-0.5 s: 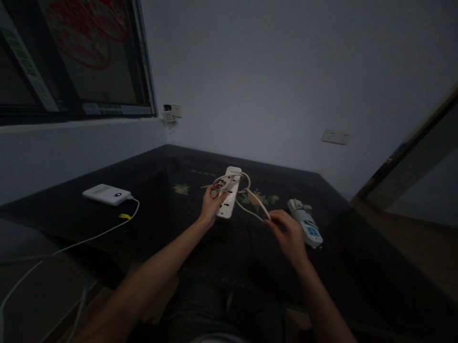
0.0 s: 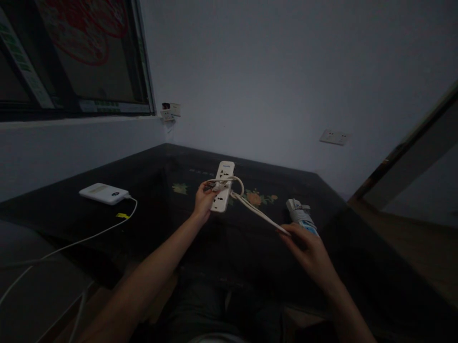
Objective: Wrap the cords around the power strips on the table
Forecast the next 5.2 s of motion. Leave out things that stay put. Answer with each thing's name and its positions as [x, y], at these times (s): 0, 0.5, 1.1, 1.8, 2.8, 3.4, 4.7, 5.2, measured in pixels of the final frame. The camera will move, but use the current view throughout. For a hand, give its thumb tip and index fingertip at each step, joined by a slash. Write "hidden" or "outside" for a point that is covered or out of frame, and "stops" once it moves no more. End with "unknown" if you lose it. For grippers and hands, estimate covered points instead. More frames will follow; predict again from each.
cream power strip with cord: [223, 187] [233, 189] [246, 200] [255, 204] [251, 205] [243, 200] [242, 204] [246, 204]
left hand: [222, 190]/[212, 184] [229, 195]/[220, 184] [241, 207]/[234, 193] [240, 218]/[244, 209] [242, 216]/[235, 194] [238, 202]/[231, 186] [243, 210]/[240, 198] [241, 208]/[242, 196]
right hand: [281, 236]/[277, 232] [304, 219]/[299, 228] [278, 210]/[282, 198] [290, 188]/[288, 190] [256, 179]/[245, 182] [255, 196]/[246, 194] [236, 203]/[247, 186] [243, 193]/[254, 183]

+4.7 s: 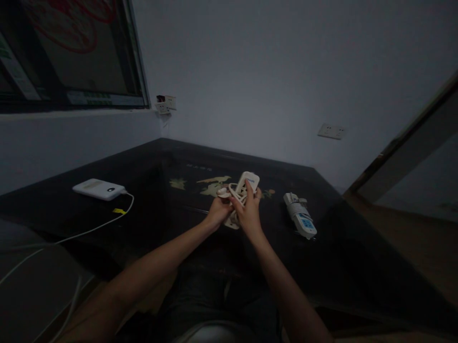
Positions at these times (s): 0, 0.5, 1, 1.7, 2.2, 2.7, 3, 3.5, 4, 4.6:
cream power strip with cord: [240, 198] [244, 198] [235, 190] [196, 186] [203, 191] [207, 197] [207, 196] [202, 195] [188, 195] [187, 194]
left hand: [241, 204]/[238, 192] [239, 202]/[240, 190] [235, 196]/[232, 185] [193, 187]/[193, 184] [196, 189]/[200, 186] [205, 195]/[206, 190] [205, 196]/[204, 189] [201, 196]/[199, 188] [189, 192]/[188, 189] [179, 180]/[177, 177]
right hand: [234, 197]/[245, 180] [241, 187]/[252, 177] [263, 187]/[261, 179] [249, 206]/[245, 207] [216, 189]/[216, 185] [220, 189]/[218, 188] [213, 204]/[216, 188] [208, 203]/[212, 192] [197, 197]/[199, 188] [207, 197]/[207, 191]

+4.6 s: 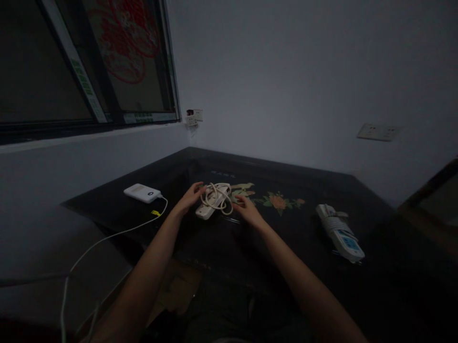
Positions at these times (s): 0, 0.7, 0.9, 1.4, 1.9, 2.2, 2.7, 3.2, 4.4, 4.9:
white power strip with blue sockets and gray cord: [339, 232] [339, 232] [339, 232] [330, 225] [279, 206] [277, 207] [281, 208] [276, 211] [270, 201] [280, 219]
left hand: [207, 187]/[205, 184] [262, 207]/[267, 207] [263, 219]/[269, 220] [257, 214]/[261, 212] [279, 226]/[277, 209] [273, 223]/[271, 206] [272, 221]/[270, 211] [261, 207]/[257, 207] [257, 198]/[253, 201] [260, 207]/[260, 209]
right hand: [233, 205]/[233, 198] [328, 228]/[351, 214] [324, 230]/[345, 208] [318, 223]/[334, 205] [287, 207]/[293, 194] [290, 210]/[288, 199] [296, 208]/[294, 200] [312, 204]/[307, 207] [311, 206]/[310, 199] [307, 208]/[304, 205]

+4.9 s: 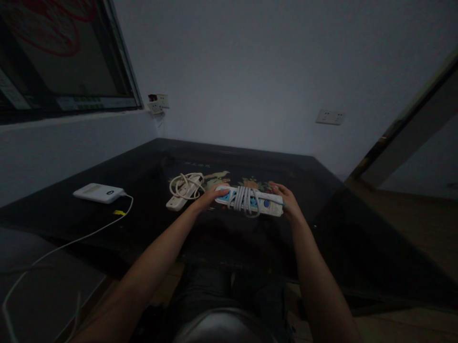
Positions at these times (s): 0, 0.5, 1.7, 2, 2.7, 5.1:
white power strip with blue sockets and gray cord: [248, 200] [235, 184] [243, 203] [246, 198] [236, 190] [240, 199]
left hand: [229, 191]/[230, 193] [225, 183]/[223, 185] [232, 196]/[229, 198] [227, 190]/[230, 192] [228, 186]/[227, 188] unknown
right hand: [272, 188]/[270, 185] [282, 182]/[279, 177] [288, 180]/[287, 175] [270, 188]/[271, 183] [285, 182]/[283, 176] [292, 181]/[290, 175]

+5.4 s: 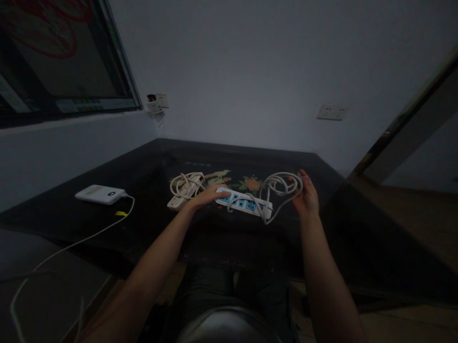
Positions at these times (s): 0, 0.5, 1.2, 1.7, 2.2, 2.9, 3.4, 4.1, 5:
white power strip with blue sockets and gray cord: [243, 203] [239, 200] [246, 202] [239, 176] [241, 193] [245, 203] [247, 203] [238, 176] [233, 184]
left hand: [232, 195]/[228, 197] [228, 193]/[226, 194] [228, 191]/[228, 193] [224, 177]/[223, 181] [231, 190]/[229, 190] [232, 198]/[229, 198] [227, 193]/[228, 193] [227, 180]/[226, 182] [232, 188]/[233, 188]
right hand: [304, 177]/[301, 173] [312, 177]/[312, 173] [296, 177]/[297, 173] [267, 187]/[266, 184] [295, 176]/[293, 174] [298, 181]/[297, 180] [299, 181]/[301, 184] [268, 189]/[272, 187] [273, 191]/[277, 187]

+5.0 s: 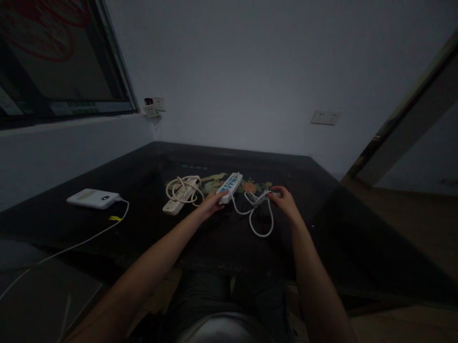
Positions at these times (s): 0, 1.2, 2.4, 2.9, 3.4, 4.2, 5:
white power strip with blue sockets and gray cord: [229, 188] [232, 195] [234, 188] [235, 183] [240, 188] [246, 196] [246, 195]
left hand: [228, 192]/[229, 191] [231, 198]/[231, 200] [226, 191]/[229, 188] [223, 186]/[227, 182] [228, 189]/[230, 185] [231, 195]/[236, 189] [232, 194]/[235, 189]
right hand: [268, 195]/[272, 190] [268, 196]/[274, 190] [266, 190]/[271, 182] [254, 196]/[269, 180] [286, 183]/[292, 178] [292, 181]/[300, 174] [285, 181]/[292, 176]

